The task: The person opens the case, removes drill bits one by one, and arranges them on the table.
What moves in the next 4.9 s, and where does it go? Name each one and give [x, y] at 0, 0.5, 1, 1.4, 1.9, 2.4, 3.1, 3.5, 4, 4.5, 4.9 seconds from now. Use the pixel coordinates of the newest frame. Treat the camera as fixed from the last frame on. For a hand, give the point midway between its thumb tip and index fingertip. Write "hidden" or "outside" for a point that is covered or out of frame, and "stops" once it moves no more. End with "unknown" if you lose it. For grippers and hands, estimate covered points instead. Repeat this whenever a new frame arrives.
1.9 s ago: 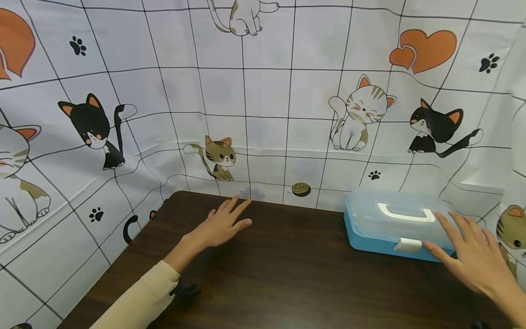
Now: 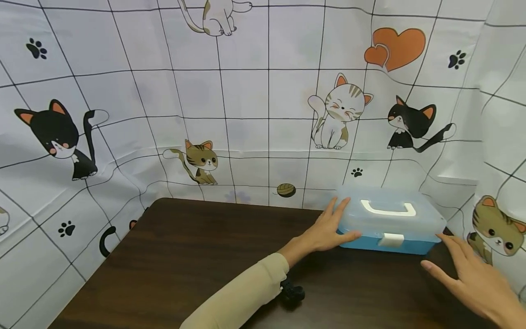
right hand: [427, 244] [410, 246] [407, 243] [403, 239] [394, 239] [388, 236] [388, 239] [389, 240] [389, 241] [392, 240] [393, 236]

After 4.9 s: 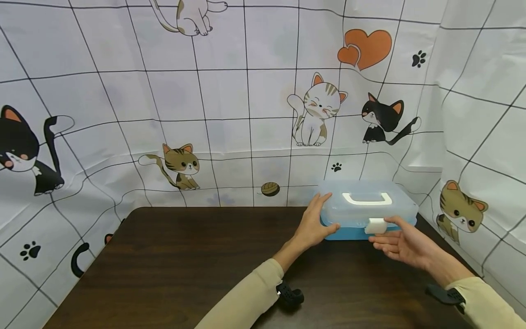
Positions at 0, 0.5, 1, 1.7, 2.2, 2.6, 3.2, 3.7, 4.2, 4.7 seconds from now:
right hand: [374, 225] [381, 225] [381, 235] [375, 238] [372, 238] [371, 237] [398, 217] [405, 210] stops

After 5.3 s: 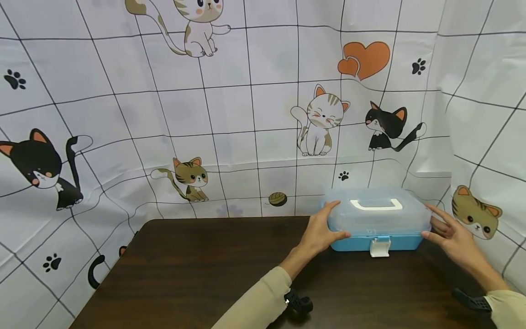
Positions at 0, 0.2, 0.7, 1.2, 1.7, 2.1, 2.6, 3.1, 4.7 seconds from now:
blue plastic case with clear lid: [376, 220] [377, 220] [378, 222] [377, 226] [378, 231] [377, 238] [376, 248] [365, 259] [347, 270]
left hand: [341, 216] [343, 215] [338, 210] [336, 208] [329, 199] [326, 192] [319, 184] [306, 185] [286, 208]
right hand: [419, 216] [422, 213] [425, 209] [428, 210] [432, 207] [428, 206] [419, 207] [405, 212] unknown

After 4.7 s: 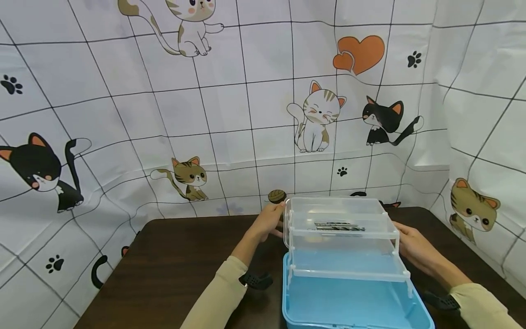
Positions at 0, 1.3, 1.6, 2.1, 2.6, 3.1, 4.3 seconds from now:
blue plastic case with clear lid: [347, 265] [319, 264] [316, 263] [314, 263] [309, 262] [302, 261] [298, 263]
left hand: [285, 205] [263, 215] [259, 216] [257, 217] [255, 216] [249, 216] [244, 222]

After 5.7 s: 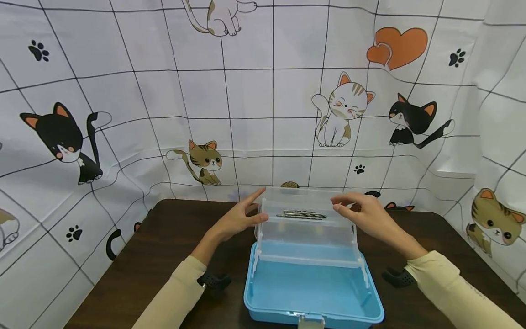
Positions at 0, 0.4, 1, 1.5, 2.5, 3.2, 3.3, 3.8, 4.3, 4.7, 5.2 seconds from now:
metal twist drill bit: hidden hidden hidden [306, 214] [330, 204] [374, 199] [376, 202] [373, 212] [371, 225] stops
right hand: [330, 204] [318, 211] [317, 216] [318, 214] [343, 200] [386, 204] [388, 206] [384, 215] [380, 223] stops

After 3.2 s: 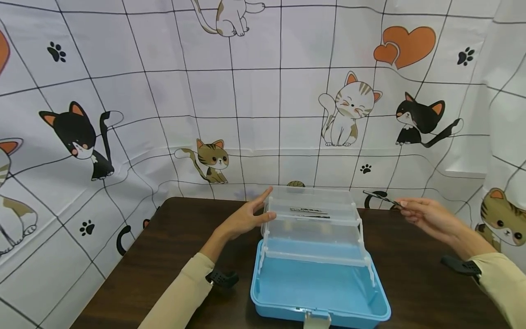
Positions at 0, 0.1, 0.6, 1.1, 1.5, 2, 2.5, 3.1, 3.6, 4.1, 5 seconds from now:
metal twist drill bit: [381, 197] [383, 200] [380, 211] [377, 224] stops
right hand: [393, 203] [395, 205] [391, 215] [386, 223] [386, 224] [385, 224] [385, 224] [386, 212] [363, 200] [341, 199] [320, 215]

